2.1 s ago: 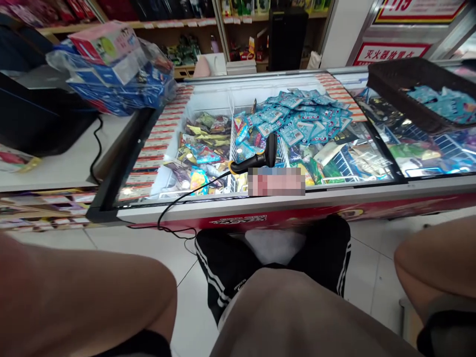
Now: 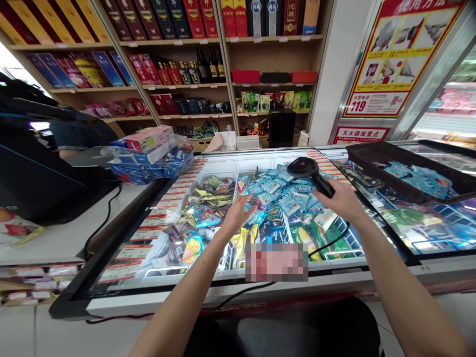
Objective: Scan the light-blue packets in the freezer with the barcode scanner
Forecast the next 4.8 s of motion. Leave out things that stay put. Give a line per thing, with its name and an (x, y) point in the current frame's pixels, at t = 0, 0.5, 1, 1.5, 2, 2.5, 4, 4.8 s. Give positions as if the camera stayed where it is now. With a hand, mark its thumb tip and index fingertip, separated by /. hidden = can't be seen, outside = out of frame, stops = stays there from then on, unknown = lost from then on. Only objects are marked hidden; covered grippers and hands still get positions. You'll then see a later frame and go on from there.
black barcode scanner: (311, 173) (303, 177) (340, 167) (317, 172) (289, 190) (287, 189) (280, 191) (280, 191)
light-blue packet: hidden hidden (266, 183) (262, 182) (259, 183) (258, 184) (258, 182) (227, 191)
left hand: (255, 205)/(253, 195) (270, 187)/(264, 178) (270, 191)/(260, 174) (258, 186)/(251, 183) (257, 187)/(249, 185) (257, 187)/(250, 185) (258, 186)/(250, 184) (221, 194)/(212, 187)
right hand: (316, 193)/(317, 186) (303, 184)/(305, 189) (331, 177)/(336, 175) (312, 182)/(315, 185) (291, 202)/(290, 194) (286, 200)/(286, 193) stops

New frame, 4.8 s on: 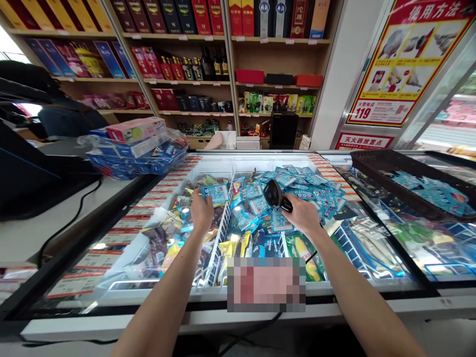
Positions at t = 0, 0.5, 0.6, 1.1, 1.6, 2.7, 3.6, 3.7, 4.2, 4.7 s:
black barcode scanner: (277, 196) (278, 197) (278, 197) (274, 201) (273, 202) (271, 204) (272, 204) (272, 203) (274, 203) (278, 199)
light-blue packet: (216, 193) (209, 202) stops
light-blue packet: hidden hidden hidden (247, 195) (245, 191) (246, 192) (241, 192) (234, 194) (216, 199) (213, 199)
left hand: (210, 196)/(201, 188) (238, 192)/(236, 186) (245, 190)/(242, 184) (249, 200)/(245, 189) (242, 196)/(242, 184) (242, 197)/(245, 186) (237, 196)/(236, 184) (232, 196)/(231, 186) (237, 199)/(235, 195) (247, 197)/(247, 197)
right hand: (284, 207)/(284, 198) (285, 208)/(284, 199) (284, 208)/(284, 199) (282, 212)/(281, 202) (282, 212)/(278, 200) (279, 215)/(277, 205) (280, 214)/(278, 203) (281, 214)/(278, 203) (282, 213)/(279, 202) (285, 210)/(283, 200)

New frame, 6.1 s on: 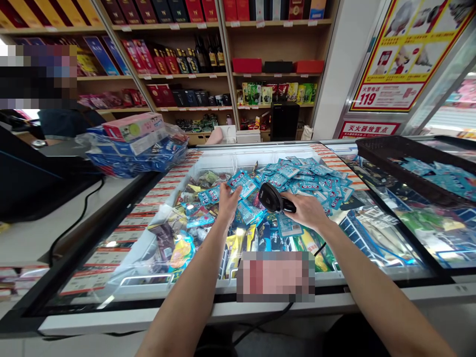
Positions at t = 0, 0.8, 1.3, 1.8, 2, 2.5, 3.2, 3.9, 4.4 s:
black barcode scanner: (275, 200) (274, 202) (275, 201) (277, 200) (278, 199) (285, 189) (289, 186) (286, 188) (274, 185)
light-blue packet: (244, 185) (244, 185) (241, 182) (218, 194) stops
light-blue packet: hidden hidden hidden hidden hidden hidden (272, 206) (261, 189) (250, 187)
left hand: (242, 186)/(234, 185) (244, 187)/(235, 186) (243, 186)/(231, 180) (228, 191)/(223, 182) (243, 196)/(242, 190) (237, 192)/(238, 187) (286, 226)/(281, 206) (256, 192)/(248, 187) (255, 191)/(250, 187)
right hand: (286, 209)/(280, 196) (285, 211)/(280, 200) (287, 210)/(282, 198) (288, 209)/(284, 198) (288, 208)/(284, 197) (292, 201)/(291, 189) (294, 196)/(296, 185) (291, 198)/(294, 188) (282, 197)/(280, 181)

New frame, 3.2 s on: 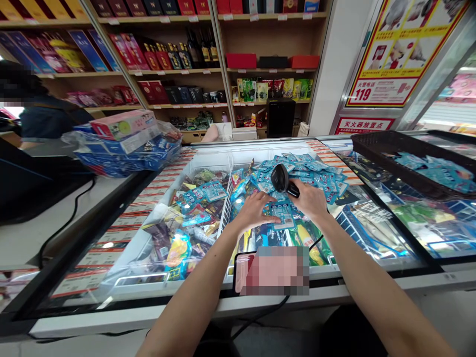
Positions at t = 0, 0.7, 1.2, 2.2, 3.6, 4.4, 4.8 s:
black barcode scanner: (284, 182) (281, 185) (268, 182) (272, 190) (281, 182) (285, 181) (285, 180)
light-blue packet: (266, 202) (254, 186) (242, 184) (242, 183) (208, 188) stops
left hand: (281, 222)/(276, 202) (251, 189)/(242, 184) (250, 188)/(245, 184) (246, 186)/(240, 183) (215, 190)/(207, 182) (240, 189)/(242, 181) (257, 198)/(260, 199)
right hand: (289, 192)/(291, 182) (286, 195)/(288, 184) (277, 193)/(274, 178) (279, 200)/(279, 188) (285, 191)/(289, 182) stops

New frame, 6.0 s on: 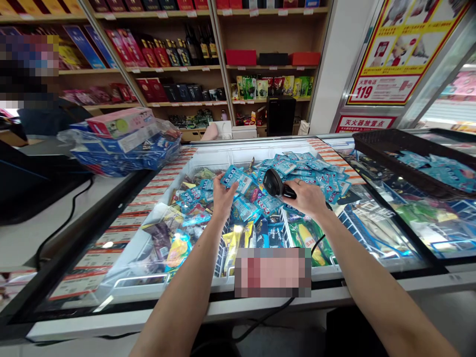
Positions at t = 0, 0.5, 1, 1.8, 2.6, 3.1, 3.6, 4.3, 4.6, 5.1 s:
black barcode scanner: (278, 185) (271, 194) (271, 194) (270, 195) (268, 196) (268, 195) (272, 192) (277, 188) stops
light-blue packet: (236, 179) (242, 182) (242, 182) (242, 183) (240, 183) (239, 183) (216, 183) (210, 186) stops
left hand: (237, 181)/(226, 175) (238, 182)/(231, 179) (239, 183)/(231, 180) (240, 184)/(232, 181) (238, 184)/(230, 181) (238, 184)/(230, 181) (222, 187)/(216, 176) (226, 191)/(226, 187) (258, 194)/(252, 192) (257, 204)/(249, 189)
right hand: (283, 196)/(285, 185) (279, 203)/(279, 190) (278, 203)/(278, 190) (277, 204)/(277, 191) (276, 205)/(276, 192) (276, 205)/(276, 191) (279, 202)/(277, 189) (283, 197)/(283, 186) stops

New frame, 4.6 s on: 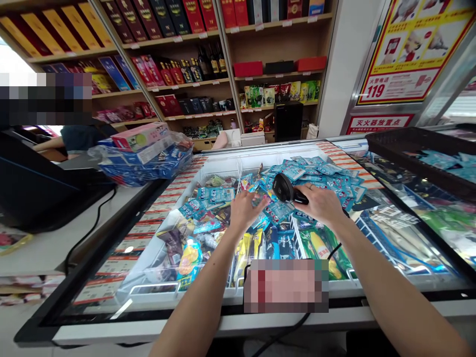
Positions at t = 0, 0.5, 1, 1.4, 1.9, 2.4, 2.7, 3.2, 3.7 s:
black barcode scanner: (288, 190) (285, 192) (284, 195) (282, 196) (278, 202) (277, 202) (277, 202) (279, 202) (286, 192)
light-blue packet: (262, 201) (263, 202) (253, 191) (249, 189) (251, 190) (252, 191) (251, 191) (240, 188) (228, 194)
left hand: (266, 201)/(260, 198) (266, 211)/(257, 196) (250, 195)/(246, 186) (246, 194)/(243, 187) (245, 195)/(245, 186) (246, 195)/(247, 186) (247, 195)/(247, 186) (234, 195)/(231, 183) (245, 195)/(248, 193)
right hand: (294, 201)/(295, 189) (292, 202)/(294, 190) (290, 206)/(291, 193) (289, 207)/(289, 194) (286, 211)/(283, 195) (285, 212)/(283, 196) (285, 212)/(283, 197) (287, 210)/(286, 197) (291, 202)/(294, 191)

